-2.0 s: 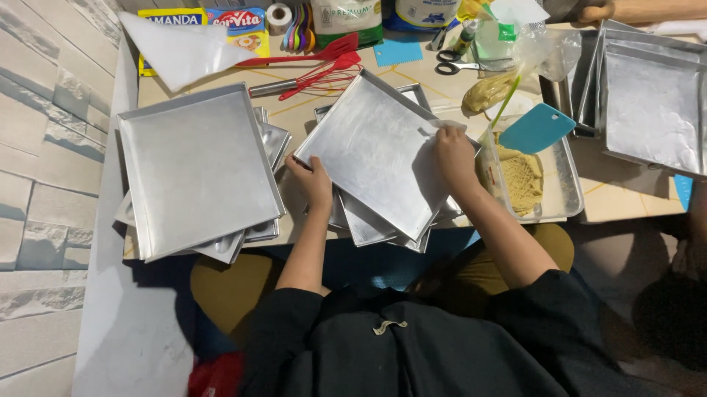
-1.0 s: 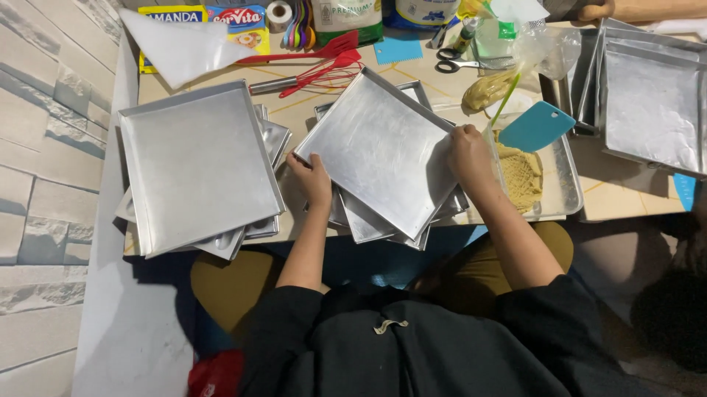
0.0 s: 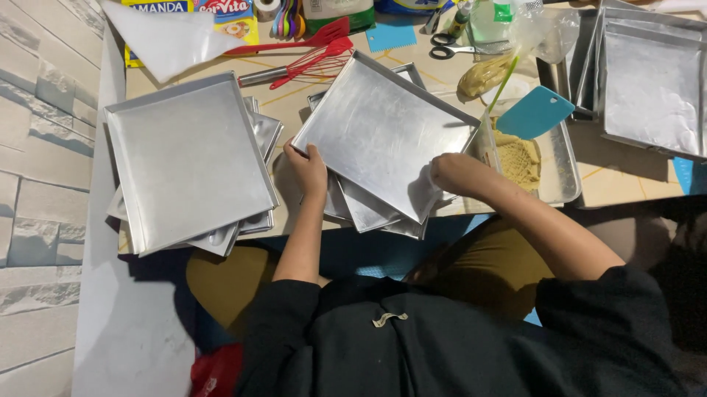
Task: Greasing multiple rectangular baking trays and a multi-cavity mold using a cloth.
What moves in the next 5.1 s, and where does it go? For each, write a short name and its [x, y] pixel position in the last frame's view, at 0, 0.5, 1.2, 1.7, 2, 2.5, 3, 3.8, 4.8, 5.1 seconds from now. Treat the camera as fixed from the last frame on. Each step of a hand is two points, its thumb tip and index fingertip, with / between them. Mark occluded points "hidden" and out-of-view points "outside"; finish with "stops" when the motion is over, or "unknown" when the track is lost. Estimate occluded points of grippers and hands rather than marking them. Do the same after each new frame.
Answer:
rectangular metal baking tray: [382, 136] [380, 139] [385, 145] [383, 146] [380, 139] [389, 138] [385, 146] [383, 152] [380, 148] [384, 146]
small white cloth: [432, 176] [453, 133] [405, 218] [372, 158] [401, 214] [424, 196] [451, 145] [377, 182] [442, 138] [411, 200]
right hand: [437, 181]/[440, 184] [461, 148]/[457, 145] [413, 226]/[408, 226] [381, 162]/[373, 162] [410, 219]/[401, 219] [434, 204]/[427, 207] [464, 161]/[456, 156] [384, 186]/[376, 182] [447, 147]/[447, 147] [424, 206]/[420, 205]

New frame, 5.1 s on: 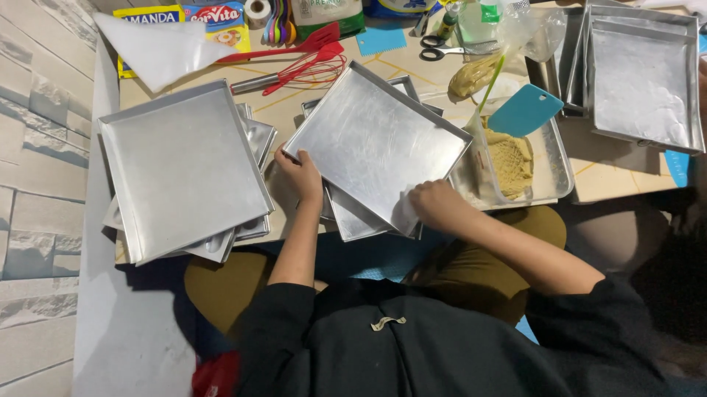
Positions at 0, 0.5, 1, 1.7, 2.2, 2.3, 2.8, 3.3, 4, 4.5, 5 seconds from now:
rectangular metal baking tray: [377, 147] [380, 147] [453, 139] stops
rectangular metal baking tray: [186, 170] [186, 170] [190, 168] [186, 166] [299, 128] [341, 138] [377, 154] [377, 155] stops
small white cloth: [409, 201] [424, 201] [461, 185] [459, 188] [474, 172] [478, 161] [420, 83] [399, 81] [320, 101] [332, 176] [347, 223]
left hand: [301, 153]/[287, 147] [297, 148]/[284, 143] [136, 166]/[124, 162] [99, 184]/[101, 183] [222, 140]/[217, 133] [267, 147]/[264, 140] [309, 162]/[301, 149] [312, 166]/[305, 152] stops
right hand: [421, 206]/[417, 205] [430, 191]/[425, 195] [473, 180]/[465, 173] [468, 183]/[465, 176] [484, 169]/[481, 156] [488, 161]/[489, 152] [417, 90]/[422, 86] [377, 106]/[396, 87] [319, 137]/[305, 113] [346, 213]/[321, 196] [366, 236]/[354, 238]

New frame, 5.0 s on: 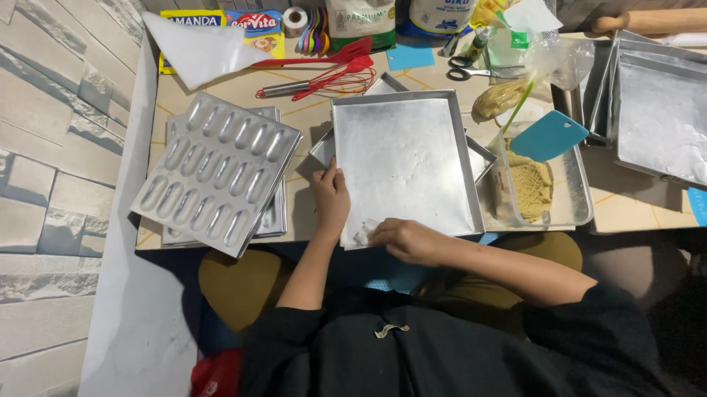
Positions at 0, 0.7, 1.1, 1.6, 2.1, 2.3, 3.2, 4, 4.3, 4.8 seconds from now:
small white cloth: [367, 232] [405, 192] [425, 120] [420, 123] [393, 188] [428, 115] [405, 162] [415, 220] [430, 101] [442, 154]
right hand: [385, 246]/[372, 247] [413, 205]/[407, 192] [437, 121]/[435, 116] [433, 135]/[428, 132] [408, 192]/[403, 187] [441, 115]/[436, 113] [414, 161]/[408, 159] [427, 218]/[420, 219] [440, 106]/[437, 104] [454, 163]/[450, 167]

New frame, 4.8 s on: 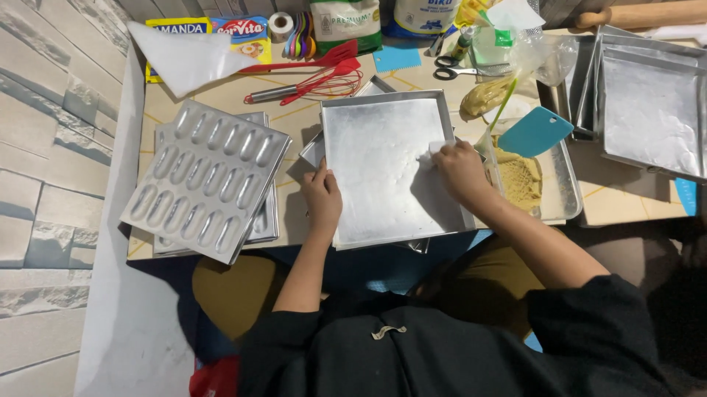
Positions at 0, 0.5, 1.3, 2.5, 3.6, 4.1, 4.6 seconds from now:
rectangular metal baking tray: [395, 169] [391, 167] [394, 165] [396, 165] [392, 104] [388, 104] [390, 94]
small white cloth: [432, 153] [440, 206] [345, 226] [403, 220] [376, 207] [455, 168] [447, 163]
left hand: [328, 175]/[324, 161] [328, 176]/[323, 163] [328, 175]/[323, 162] [331, 174]/[325, 160] [318, 146]/[307, 123] [315, 145]/[323, 144] [319, 139]/[326, 139]
right hand: [444, 162]/[440, 166] [456, 216]/[452, 212] [354, 231]/[346, 227] [417, 227]/[412, 231] [389, 214]/[379, 219] [458, 179]/[449, 179] [457, 174]/[446, 172]

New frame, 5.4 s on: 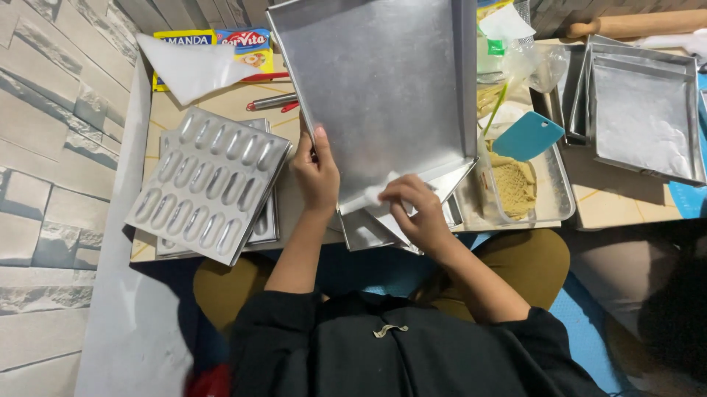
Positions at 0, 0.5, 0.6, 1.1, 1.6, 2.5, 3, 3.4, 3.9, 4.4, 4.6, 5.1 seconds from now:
rectangular metal baking tray: [379, 94] [370, 92] [361, 92] [363, 96] [362, 100] [399, 162] [387, 158] stops
multi-cavity metal mold: [210, 183] [210, 183] [210, 183] [210, 183] [210, 183] [210, 183] [210, 183] [219, 184] [220, 183] [177, 114] [305, 102] [386, 153]
small white cloth: [379, 195] [348, 208] [344, 261] [382, 186] [433, 147] [401, 213] [442, 197] [455, 195] [460, 195] [467, 188] [476, 177] [506, 181]
left hand: [319, 135]/[326, 144] [323, 137]/[331, 146] [312, 139]/[318, 139] [317, 145]/[321, 139] [309, 151]/[304, 136] [337, 160]/[329, 156] [257, 148]/[242, 134] [152, 168]/[148, 176] [153, 167]/[150, 185] [66, 117]/[89, 128] [220, 136]/[241, 143] [351, 185]/[349, 185]
right hand: [392, 198]/[379, 199] [350, 225]/[344, 230] [360, 263]/[354, 269] [391, 187]/[386, 192] [448, 151]/[434, 152] [417, 216]/[409, 214] [448, 189]/[445, 179] [463, 191]/[465, 177] [471, 187]/[473, 175] [480, 183]/[482, 178] [486, 173]/[482, 164] [517, 177]/[515, 168]

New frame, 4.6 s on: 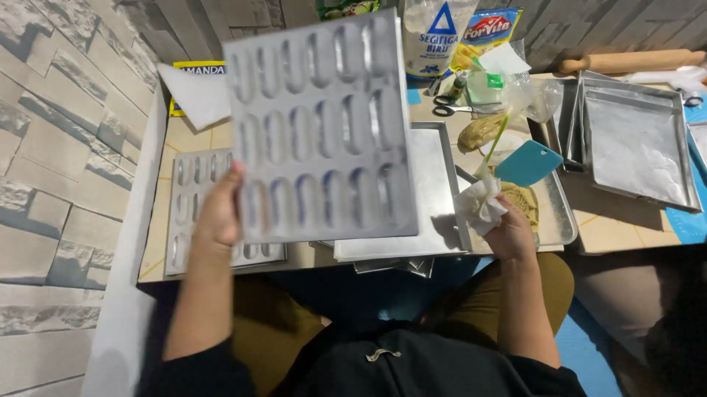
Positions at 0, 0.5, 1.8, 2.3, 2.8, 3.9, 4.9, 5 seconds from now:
multi-cavity metal mold: [320, 132] [395, 180] [386, 179] [413, 184] [407, 161] [399, 193] [393, 195] [395, 189]
small white cloth: [481, 203] [510, 207] [413, 146] [357, 108] [366, 169] [416, 102] [452, 165] [459, 157]
left hand: [238, 162]/[256, 169] [359, 209]/[356, 209] [302, 141]/[318, 136] [328, 109]/[339, 107] [310, 98]/[323, 97] [302, 124]/[316, 123] [299, 133]/[320, 125] [316, 154]/[333, 149]
right hand: [490, 199]/[485, 191] [519, 203]/[517, 195] [420, 135]/[413, 125] [366, 125]/[345, 111] [375, 195]/[349, 183] [413, 132]/[403, 106] [446, 166]/[461, 151] [453, 158]/[468, 145]

